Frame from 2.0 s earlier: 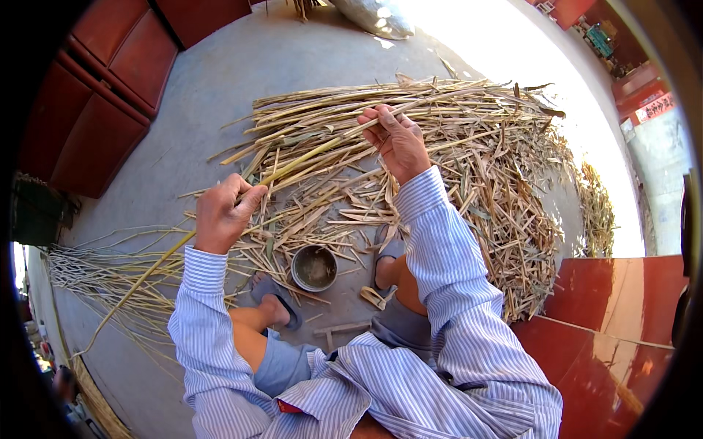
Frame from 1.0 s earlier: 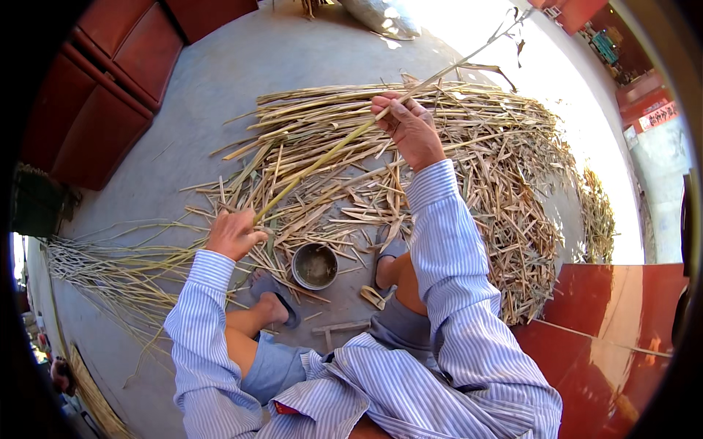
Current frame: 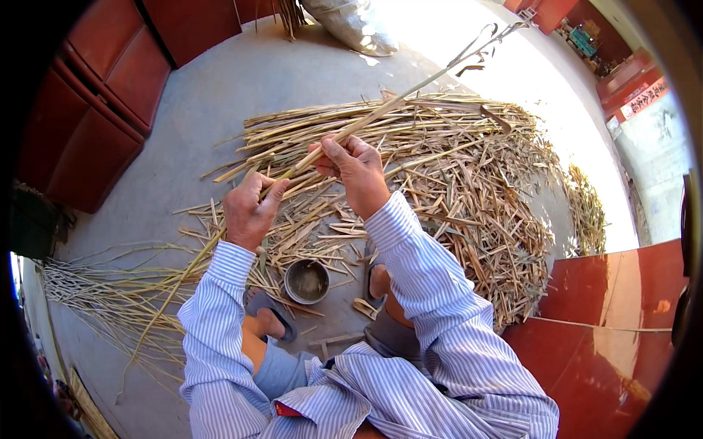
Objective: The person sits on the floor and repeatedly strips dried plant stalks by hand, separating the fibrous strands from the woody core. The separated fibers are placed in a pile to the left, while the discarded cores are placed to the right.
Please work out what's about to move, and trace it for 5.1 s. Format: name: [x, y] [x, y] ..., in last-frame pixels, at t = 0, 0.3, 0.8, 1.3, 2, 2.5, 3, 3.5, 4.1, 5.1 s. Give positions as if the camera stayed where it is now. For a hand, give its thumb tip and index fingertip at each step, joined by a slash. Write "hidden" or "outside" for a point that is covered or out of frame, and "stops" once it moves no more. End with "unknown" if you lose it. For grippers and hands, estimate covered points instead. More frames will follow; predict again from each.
thin yellow-green reed stalk: [304, 164] [287, 140] [320, 181] [296, 185] [285, 196] [297, 187] [296, 186] [299, 188] [287, 168] [288, 211]
left hand: [285, 182]/[271, 187] [264, 168]/[250, 175] [288, 216]/[272, 220] [258, 223]/[243, 226] [267, 217]/[256, 219] [278, 208]/[265, 211] [284, 203]/[271, 204] [288, 202]/[275, 204] [278, 180]/[262, 185] [270, 163]/[257, 159]
right hand: [330, 138]/[323, 142] [405, 122]/[395, 123] [400, 114]/[390, 112] [406, 114]/[398, 122] [398, 113]/[387, 113] [377, 118]/[372, 128] [358, 129]/[353, 132] [343, 147]/[341, 158] [437, 130]/[426, 132] [369, 136]/[365, 139]

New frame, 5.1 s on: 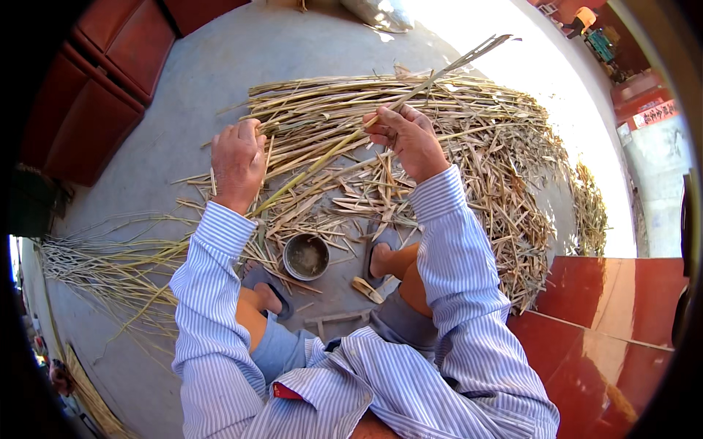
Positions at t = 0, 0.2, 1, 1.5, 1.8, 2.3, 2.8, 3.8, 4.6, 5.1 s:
thin yellow-green reed stalk: [291, 183] [312, 156] [312, 189] [302, 186] [297, 197] [299, 207] [294, 198] [282, 216] [281, 222] [272, 230]
left hand: [273, 130]/[259, 126] [310, 159]/[303, 166] [297, 204]/[283, 207] [288, 201]/[274, 204] [288, 211]/[276, 212] [292, 219]/[279, 220] [290, 210]/[277, 212] [281, 227]/[268, 228] [281, 231]/[267, 232] [284, 234]/[271, 233]
right hand: [384, 108]/[379, 111] [368, 106]/[362, 106] [469, 94]/[463, 100] [408, 95]/[403, 103] [436, 94]/[429, 102] [475, 104]/[467, 109] [402, 106]/[395, 113] [420, 101]/[413, 110] [432, 111]/[422, 114] [478, 125]/[467, 134]

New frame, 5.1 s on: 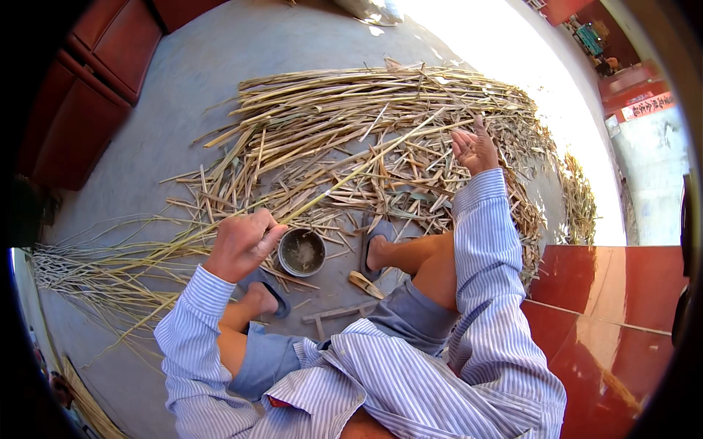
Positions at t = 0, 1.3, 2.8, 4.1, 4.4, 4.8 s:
thick yellow reed stalk: hidden hidden [303, 154] [361, 125] [347, 116] [355, 111]
left hand: [287, 230]/[274, 229] [263, 214]/[259, 208] [268, 194]/[255, 170] [311, 149]/[282, 149] [291, 141]/[272, 135] [293, 133]/[279, 128]
right hand: [478, 121]/[466, 129] [252, 202]/[250, 205] [332, 136]/[332, 149] [411, 102]/[397, 109] [384, 120]/[372, 123] [408, 108]/[408, 109]

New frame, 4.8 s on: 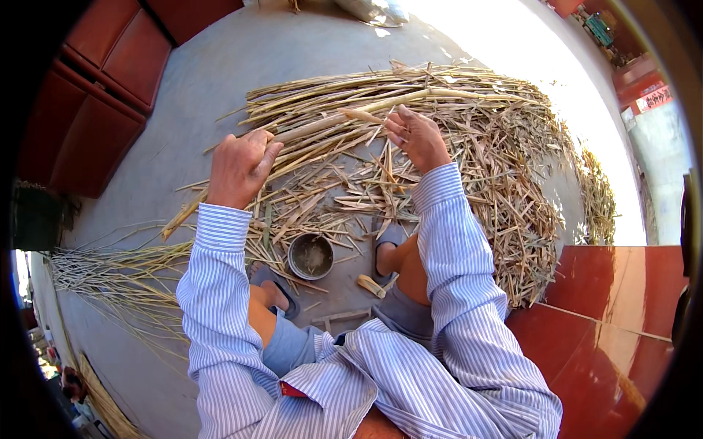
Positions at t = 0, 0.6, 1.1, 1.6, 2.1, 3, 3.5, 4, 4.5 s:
thick yellow reed stalk: [341, 119] [331, 122] [325, 130] [330, 126] [351, 117] [366, 122] [346, 124] [323, 130] [317, 127]
left hand: [281, 145]/[270, 140] [295, 136]/[287, 131] [269, 114]/[249, 116] [249, 116]/[240, 121] [291, 145]/[273, 150] [264, 173]/[251, 163] [279, 148]/[254, 159] [274, 158]/[252, 162] [264, 153]/[242, 157]
right hand: [402, 109]/[404, 110] [356, 106]/[355, 114] [358, 111]/[353, 114] [359, 110]/[356, 105] [400, 95]/[390, 91] [428, 107]/[418, 108] [400, 103]/[389, 104] [410, 100]/[405, 104] [436, 109]/[426, 113]

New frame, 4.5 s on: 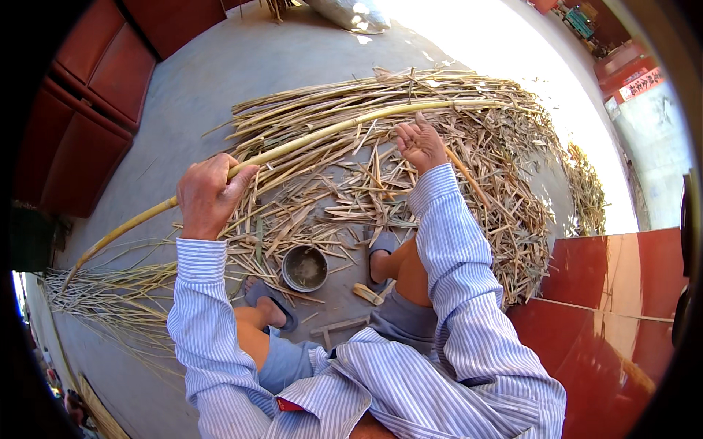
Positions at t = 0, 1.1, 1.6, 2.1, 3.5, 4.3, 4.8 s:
thick yellow reed stalk: [308, 139] [294, 140] [297, 142] [294, 146] [303, 144] [292, 148] [281, 157]
left hand: [255, 168]/[234, 172] [238, 172]/[214, 180] [255, 166]/[239, 167] [218, 188]/[207, 196] [245, 176]/[228, 178] [237, 184]/[219, 197] [251, 185]/[228, 185]
right hand: [423, 115]/[413, 119] [407, 97]/[396, 101] [376, 100]/[369, 109] [415, 100]/[402, 92] [380, 114]/[365, 110] [404, 102]/[395, 99] [378, 108]/[371, 117]

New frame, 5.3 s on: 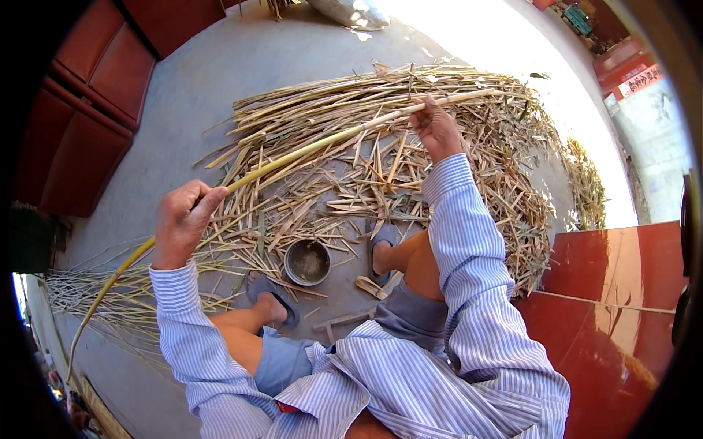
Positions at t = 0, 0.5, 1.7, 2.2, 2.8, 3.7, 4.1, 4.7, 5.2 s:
thick yellow reed stalk: [283, 161] [286, 155] [302, 175] [276, 159] [338, 166] [339, 170] [339, 160] [336, 172] [335, 184]
left hand: [223, 190]/[207, 205] [228, 189]/[213, 207] [274, 217]/[259, 223] [245, 204]/[235, 215] [280, 224]/[262, 233] [224, 265]/[210, 273] [277, 211]/[263, 217] [269, 237]/[257, 238] [282, 234]/[269, 235]
right hand: [430, 96]/[423, 100] [403, 94]/[393, 93] [335, 129]/[325, 127] [400, 107]/[390, 101] [432, 94]/[418, 94] [441, 100]/[431, 106] [408, 102]/[398, 107] [422, 97]/[414, 103] [412, 120]/[417, 123]

